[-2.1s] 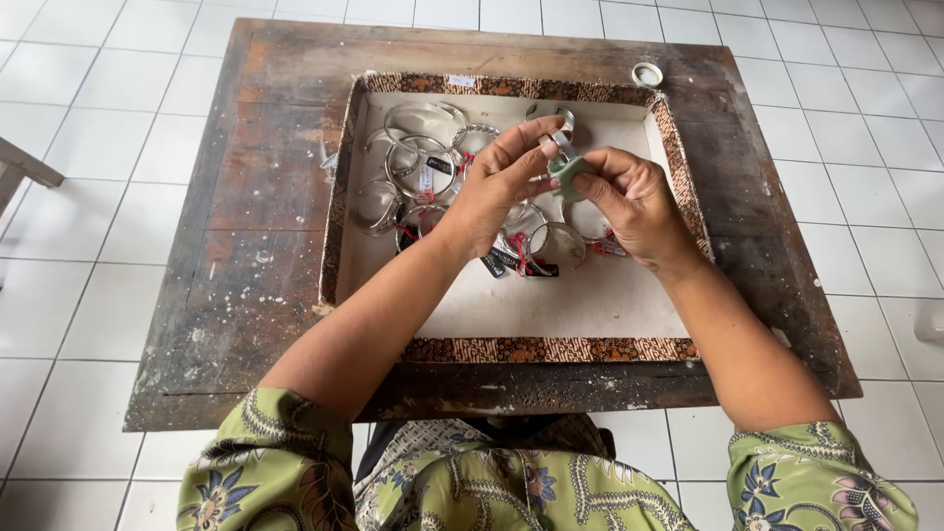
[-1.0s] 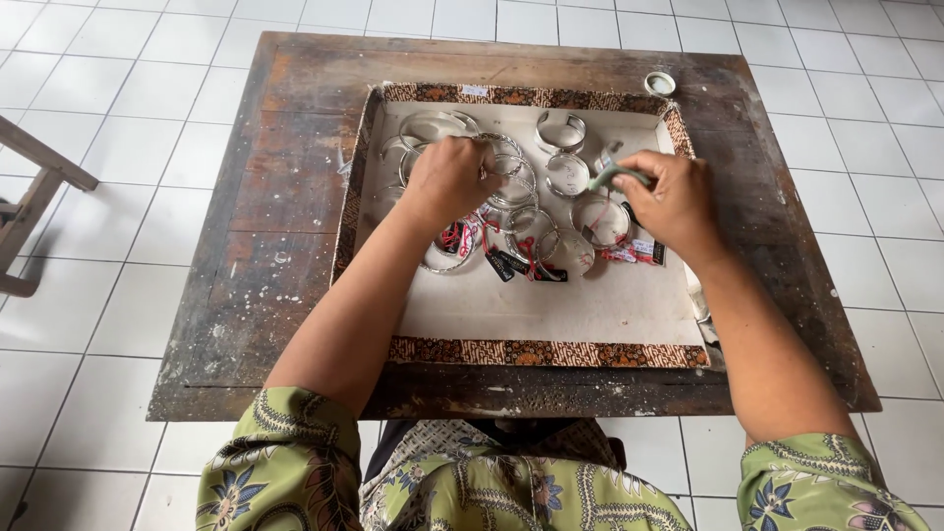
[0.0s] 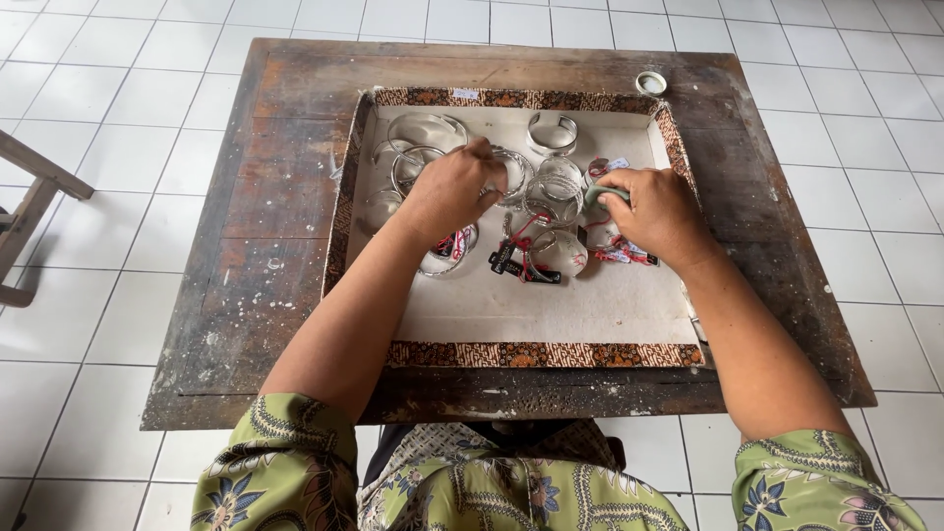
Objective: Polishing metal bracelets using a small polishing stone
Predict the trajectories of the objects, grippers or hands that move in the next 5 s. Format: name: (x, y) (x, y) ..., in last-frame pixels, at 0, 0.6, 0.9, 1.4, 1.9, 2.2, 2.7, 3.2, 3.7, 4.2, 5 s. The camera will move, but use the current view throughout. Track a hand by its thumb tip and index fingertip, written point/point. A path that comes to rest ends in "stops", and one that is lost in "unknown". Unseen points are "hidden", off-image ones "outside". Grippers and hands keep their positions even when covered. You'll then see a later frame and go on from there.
small green polishing cloth: (602, 195) (603, 196) (603, 197) (610, 148) (573, 174) (598, 141) (613, 157) (581, 173) (590, 184) (585, 179) (594, 182)
thin double-band silver bracelet: (504, 173) (496, 158) (492, 135) (556, 152) (569, 157) (585, 146) (585, 175) (569, 172) (578, 171) stops
left hand: (496, 204)/(495, 184) (486, 157)/(497, 155) (483, 117)/(489, 126) (554, 167)/(558, 163) (587, 192)/(589, 183) (577, 177)/(562, 139) (601, 214)/(568, 133) (588, 204)/(556, 145) (591, 209)/(560, 141) (582, 198)/(554, 135) (595, 211)/(564, 138)
right hand: (607, 193)/(596, 186) (606, 193)/(595, 188) (606, 196)/(593, 193) (622, 145)/(633, 135) (585, 168)/(587, 169) (615, 146)/(609, 156) (622, 148)/(607, 170) (586, 170)/(584, 164) (606, 166)/(590, 165) (593, 184)/(579, 164) (598, 188)/(585, 165)

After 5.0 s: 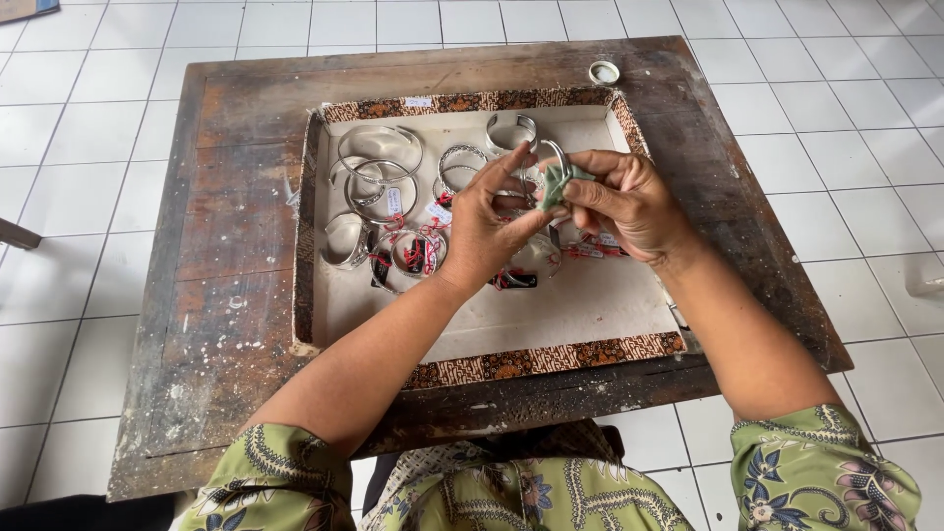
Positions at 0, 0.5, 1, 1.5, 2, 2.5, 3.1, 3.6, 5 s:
small green polishing cloth: (559, 183) (569, 177) (562, 188) (579, 211) (543, 183) (554, 182) (559, 158) (557, 170) hidden
thin double-band silver bracelet: (546, 170) (544, 178) (554, 166) (551, 188) (537, 171) (524, 169) (576, 167) (591, 165) (593, 160)
left hand: (564, 212)/(524, 140) (564, 207)/(534, 128) (560, 197)/(527, 119) (565, 212)/(542, 135) (552, 207)/(520, 142) (538, 196)/(497, 134) (568, 214)/(572, 202) (572, 224)/(579, 217) (580, 219)/(580, 220)
right hand: (564, 189)/(548, 166) (585, 162)/(565, 156) (569, 183)/(554, 175) (569, 176)/(565, 194) (565, 170)/(522, 179) (553, 176)/(545, 175) (575, 151)/(553, 146) (563, 170)/(545, 163) (558, 169)/(552, 179)

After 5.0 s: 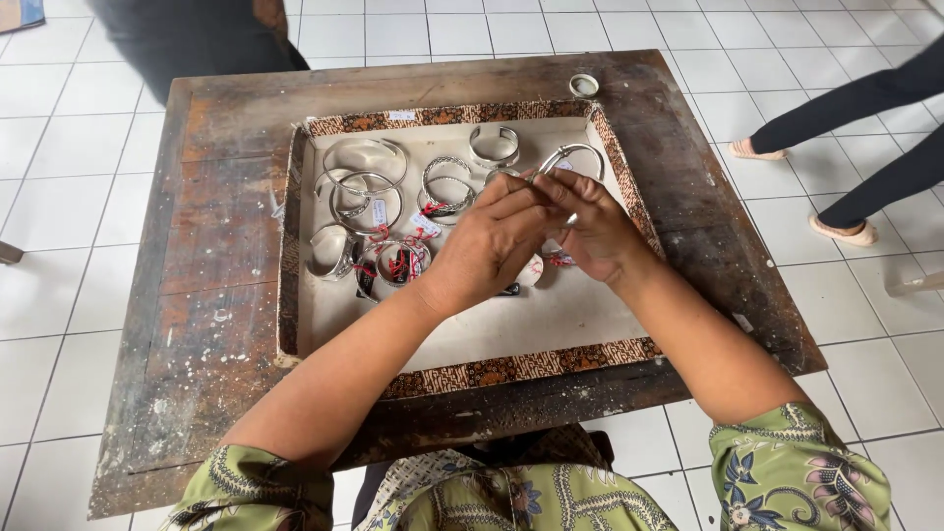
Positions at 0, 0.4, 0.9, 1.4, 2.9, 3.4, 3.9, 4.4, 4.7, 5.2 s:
small green polishing cloth: hidden (543, 177) (571, 180) (551, 185) (560, 173) (551, 204) (481, 367) (452, 405) (548, 256) (527, 160)
thin double-band silver bracelet: (572, 170) (565, 183) (582, 195) (580, 189) (541, 203) (527, 230) (487, 390) (510, 326) (527, 279) (520, 193)
left hand: (560, 227)/(561, 227) (569, 235)/(573, 235) (574, 225)/(585, 221) (575, 225)/(577, 219) (543, 218)/(537, 183) (502, 223)/(514, 175) (504, 432)/(496, 315) (433, 433)/(452, 380) (533, 313)/(514, 207) (492, 161)/(511, 146)
right hand: (540, 179)/(535, 188) (539, 177)/(541, 156) (571, 156)/(563, 157) (558, 158)/(538, 167) (546, 183)/(535, 163) (533, 197)/(517, 176) (516, 318)/(481, 325) (460, 434)/(452, 453) (515, 254)/(512, 217) (537, 171)/(515, 147)

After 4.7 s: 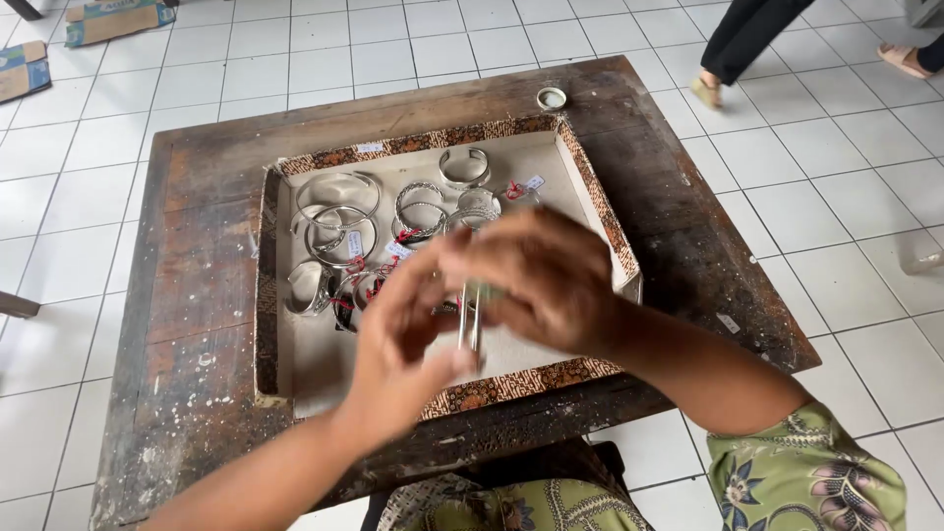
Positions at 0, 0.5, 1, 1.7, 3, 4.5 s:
small green polishing cloth: (490, 292) (484, 188) (466, 203) (498, 201) (498, 236) (475, 239)
thin double-band silver bracelet: (470, 317) (483, 220) (494, 238) (489, 216) (479, 214) (459, 219)
left hand: (475, 353)/(457, 244) (451, 193)/(473, 173) (478, 209)/(493, 195) (516, 237)/(473, 163) (509, 243)/(461, 164) (454, 217)/(450, 187)
right hand: (459, 292)/(448, 258) (496, 198)/(471, 177) (492, 205)/(478, 197) (519, 200)/(497, 186) (492, 207)/(482, 219) (471, 236)/(470, 238)

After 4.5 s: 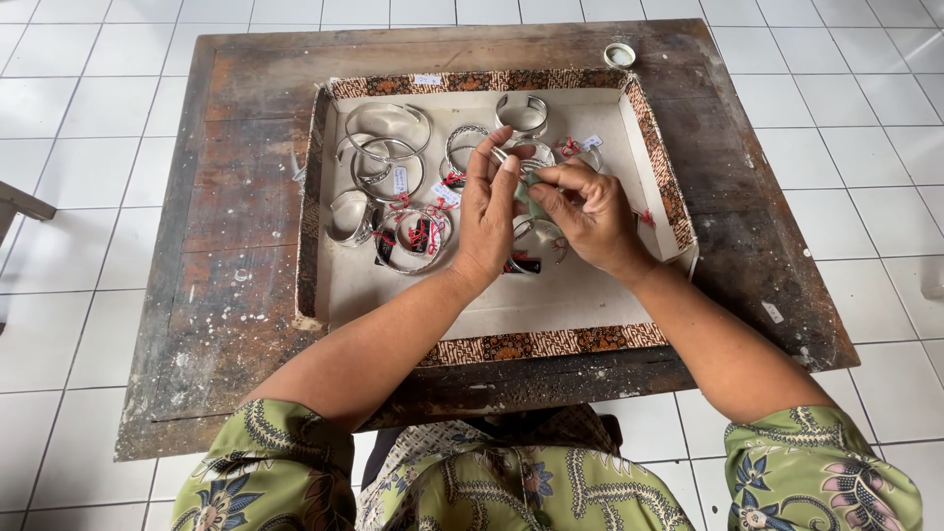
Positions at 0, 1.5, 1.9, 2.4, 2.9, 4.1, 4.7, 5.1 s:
small green polishing cloth: (533, 189) (575, 159) (558, 198) (565, 193) (609, 141) (583, 148) (591, 144) (604, 142)
thin double-band silver bracelet: (518, 167) (535, 162) (542, 176) (556, 163) (569, 151) (598, 154) (586, 169) (583, 158)
left hand: (513, 163)/(510, 132) (557, 188)/(522, 105) (554, 204)/(539, 113) (549, 201)/(558, 124) (549, 160)/(550, 137) (591, 208)/(592, 204) (585, 195)/(587, 204) (578, 181)/(566, 139)
right hand: (530, 185)/(526, 188) (595, 135)/(567, 153) (554, 165)/(546, 186) (567, 161)/(552, 179) (619, 113)/(606, 120) (576, 142)/(568, 132) (584, 140)/(585, 130) (606, 129)/(614, 129)

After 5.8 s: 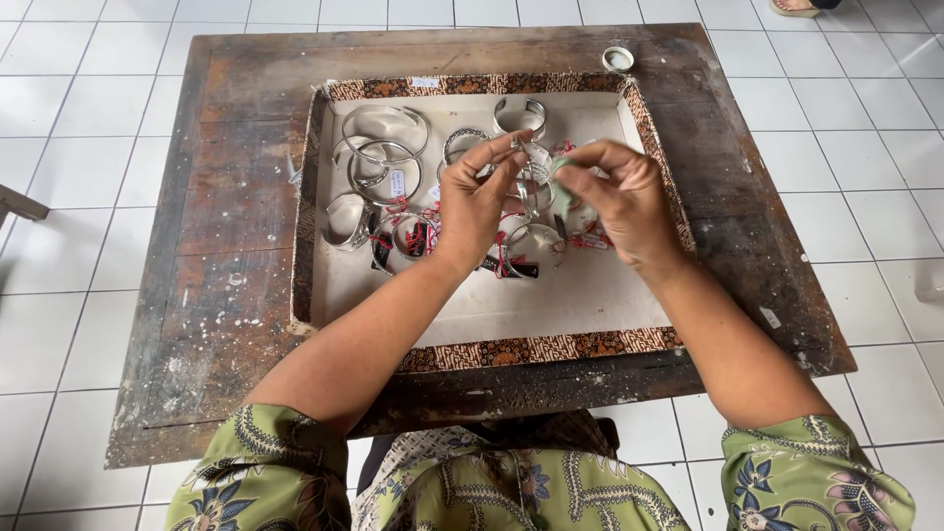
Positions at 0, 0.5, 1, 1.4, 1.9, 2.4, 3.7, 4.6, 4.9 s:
small green polishing cloth: (561, 183) (558, 190) (556, 195) (582, 174) (559, 171) (568, 174) (545, 198) (540, 214) (543, 194)
thin double-band silver bracelet: (528, 174) (576, 188) (569, 185) (558, 193) (561, 195) (545, 185) (530, 170) (522, 185) (516, 184)
left hand: (523, 155)/(524, 132) (572, 212)/(554, 147) (577, 203)/(561, 152) (555, 192)/(558, 162) (564, 216)/(524, 128) (541, 191)/(540, 146) (517, 160)/(523, 128) (501, 165)/(515, 139) (514, 174)/(525, 149)
right hand: (559, 173)/(560, 168) (535, 194)/(559, 177) (553, 167)/(573, 167) (564, 156)/(572, 144) (543, 167)/(566, 154) (551, 164)/(561, 162) (527, 201)/(533, 201) (518, 220)/(520, 206) (528, 194)/(526, 196)

